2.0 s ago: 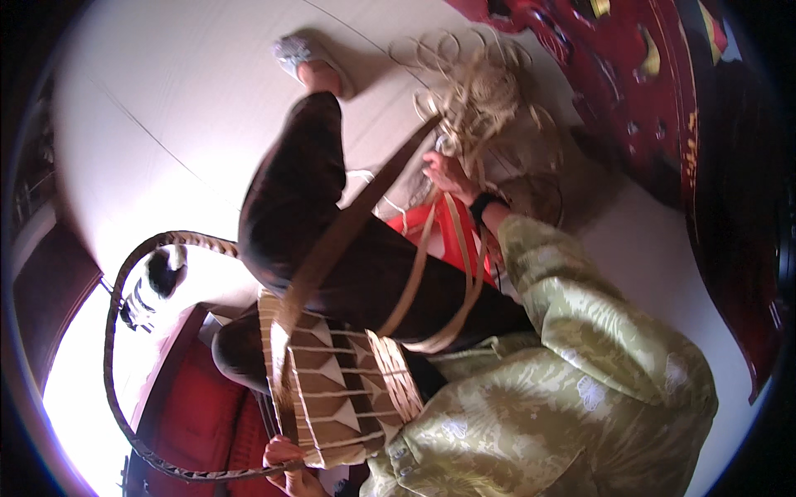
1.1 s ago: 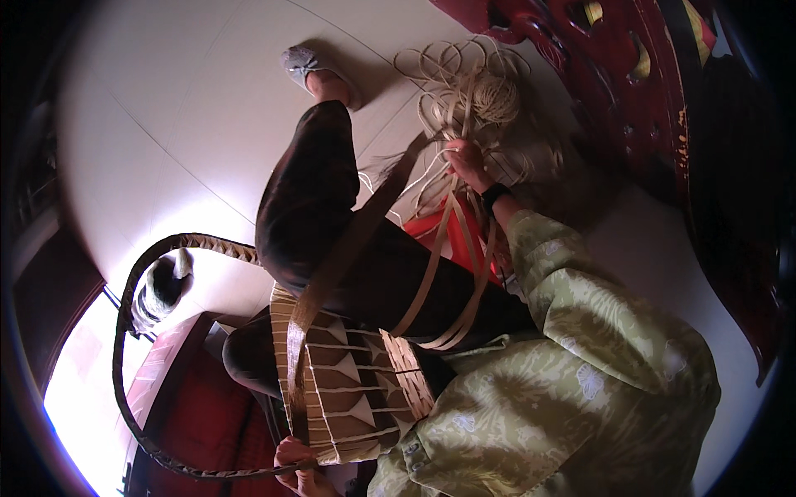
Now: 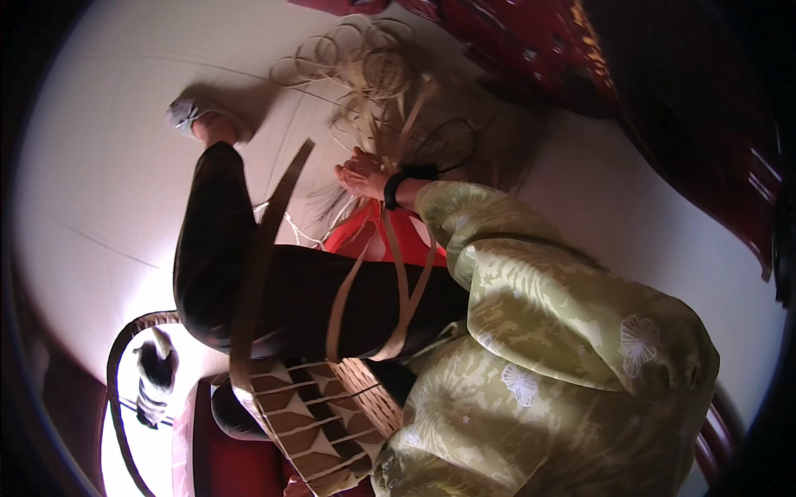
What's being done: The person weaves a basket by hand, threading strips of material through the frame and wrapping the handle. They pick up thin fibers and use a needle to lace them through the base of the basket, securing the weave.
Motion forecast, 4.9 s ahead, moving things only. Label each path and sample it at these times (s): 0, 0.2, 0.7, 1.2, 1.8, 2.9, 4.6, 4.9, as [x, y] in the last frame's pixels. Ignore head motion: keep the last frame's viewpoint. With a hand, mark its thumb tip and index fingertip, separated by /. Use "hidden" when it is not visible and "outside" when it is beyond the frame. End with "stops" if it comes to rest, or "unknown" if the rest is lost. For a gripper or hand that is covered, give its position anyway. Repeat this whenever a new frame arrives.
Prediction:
woven basket with wrapped handle: [311, 420] [306, 413] [299, 391] [307, 394] [312, 426] stops
bundle of thin dark fibers: [328, 199] [339, 192] [376, 135] [436, 145] [378, 405] [397, 484] [434, 304] [401, 240]
single thin fiber strand: hidden hidden hidden hidden hidden hidden [548, 209] [499, 201]
left hand: [275, 466]/[265, 459] [271, 466]/[258, 457] [273, 476]/[247, 464] [274, 468]/[250, 462] [284, 482]/[263, 481] [390, 493]/[366, 458] [446, 275]/[446, 287] [426, 219]/[376, 207]
right hand: [349, 179]/[354, 173] [361, 174]/[365, 174] [392, 145]/[397, 145] [429, 134]/[426, 130] [401, 253]/[367, 242] [411, 469]/[408, 464] [590, 203]/[549, 179] [520, 203]/[495, 196]

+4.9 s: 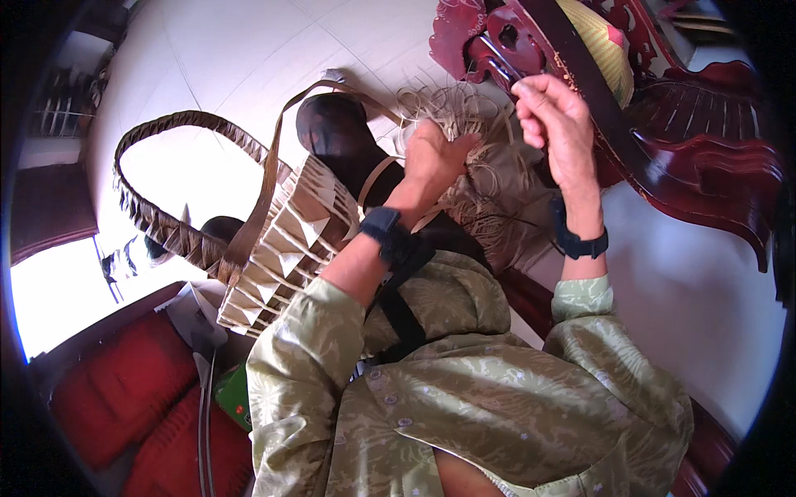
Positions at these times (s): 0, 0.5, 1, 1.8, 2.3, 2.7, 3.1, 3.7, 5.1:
single thin fiber strand: [514, 89] [387, 254] [337, 299] [294, 302] [288, 300] [281, 301] [275, 305] [264, 276] [365, 282]
left hand: [476, 141]/[448, 136] [364, 244]/[372, 237] [326, 299]/[330, 295] [283, 314]/[284, 308] [275, 311]/[277, 306] [268, 313]/[269, 301] [265, 313]/[266, 308] [222, 326]/[228, 314] [357, 290]/[359, 281]
right hand: [521, 87]/[513, 91] [399, 256]/[401, 257] [344, 296]/[349, 295] [299, 294]/[305, 292] [297, 298]/[304, 294] [291, 303]/[300, 300] [286, 306]/[291, 303] [309, 245]/[307, 244] [370, 278]/[369, 270]

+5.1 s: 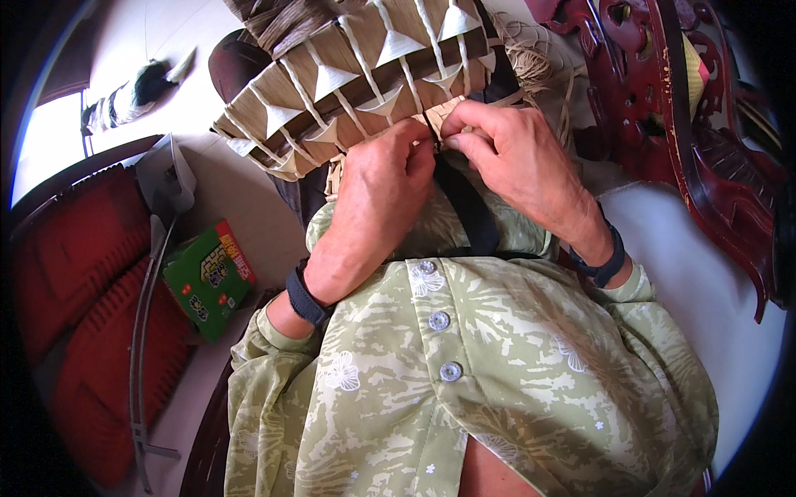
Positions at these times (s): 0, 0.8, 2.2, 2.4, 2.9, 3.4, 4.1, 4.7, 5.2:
left hand: [423, 146]/[424, 139] [416, 159]/[408, 149] [423, 156]/[429, 150] [415, 153]/[422, 147] [421, 164]/[425, 157] [419, 154]/[422, 144] [432, 146]/[427, 135] stops
right hand: [454, 133]/[451, 126] [470, 139]/[470, 133] [444, 161]/[454, 150] [441, 161]/[453, 149] [442, 167]/[451, 149] [445, 152]/[450, 142] [455, 147]/[456, 135] [462, 142]/[463, 137] [456, 132]/[455, 128]

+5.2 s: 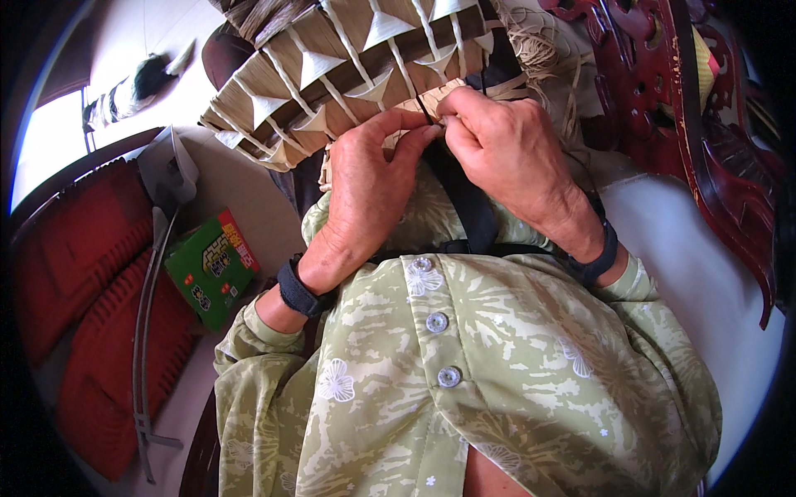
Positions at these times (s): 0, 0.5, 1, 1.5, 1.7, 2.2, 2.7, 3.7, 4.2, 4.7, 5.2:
single thin fiber strand: [442, 124] [445, 126] [443, 141] [440, 140] [437, 155] [438, 165] [452, 163] [478, 169] [436, 173] [431, 164] [430, 169]
left hand: [429, 132]/[421, 125] [428, 136]/[420, 126] [419, 142]/[419, 134] [421, 133]/[415, 128] [423, 138]/[420, 127] [419, 146]/[427, 134] [425, 143]/[426, 133] [423, 127]/[423, 122] [405, 141]/[409, 130] [401, 138]/[402, 130] [406, 142]/[403, 136]
right hand: [456, 117]/[455, 113] [461, 120]/[466, 115] [460, 142]/[464, 135] [454, 154]/[461, 150] [449, 162]/[461, 159] [462, 119]/[461, 111] [455, 139]/[463, 141] [438, 152]/[447, 147] [446, 132]/[437, 113] [448, 122]/[427, 116] [439, 134]/[434, 123]

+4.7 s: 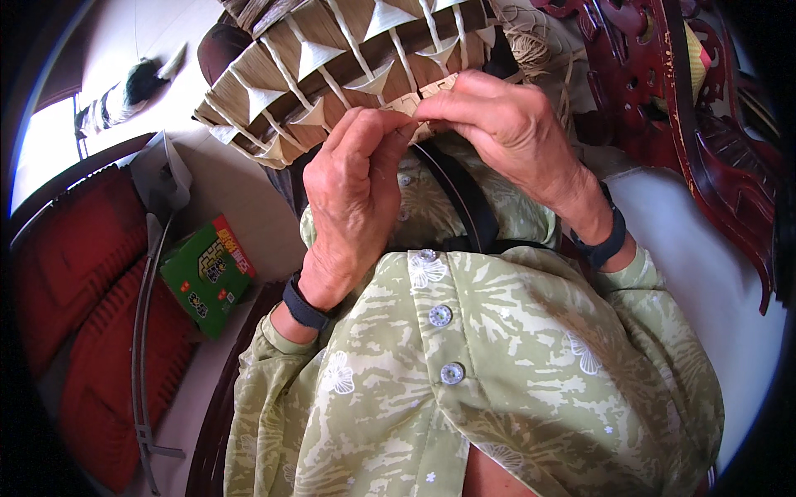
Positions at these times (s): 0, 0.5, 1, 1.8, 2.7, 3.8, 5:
single thin fiber strand: [433, 159] [432, 164] [430, 178] [410, 179] [417, 164] [424, 172] [432, 170]
left hand: [401, 134]/[403, 126] [407, 138]/[404, 131] [407, 146]/[408, 135] [406, 147]/[397, 145] [403, 151]/[406, 141] [401, 164]/[408, 154] [416, 166]/[414, 155]
right hand: [449, 118]/[428, 111] [440, 130]/[435, 118] [424, 126]/[421, 115] [451, 128]/[450, 123] [449, 115]/[434, 105] [449, 117]/[435, 104] [462, 132]/[444, 127]

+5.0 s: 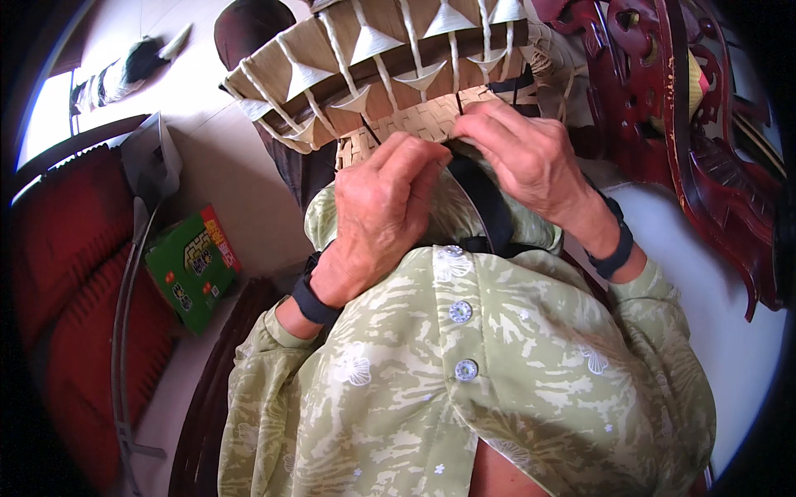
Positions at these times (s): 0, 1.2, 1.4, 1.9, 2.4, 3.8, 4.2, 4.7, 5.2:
single thin fiber strand: [453, 168] [404, 136] [414, 137] [404, 147] [390, 151] [389, 151] [394, 155] [379, 158] [392, 146]
left hand: [438, 162]/[438, 151] [343, 168]/[346, 150] [347, 169]/[344, 148] [374, 157]/[369, 149] [372, 159]/[366, 154] [378, 173]/[366, 163] [378, 175]/[385, 158] [364, 165]/[367, 147] [386, 152]/[380, 148]
right hand: [483, 133]/[467, 126] [479, 138]/[470, 130] [505, 137]/[493, 131] [454, 144]/[443, 147] [421, 144]/[419, 139] [424, 146]/[411, 138] [405, 169]/[419, 151] [394, 164]/[418, 151] [402, 145]/[421, 142]

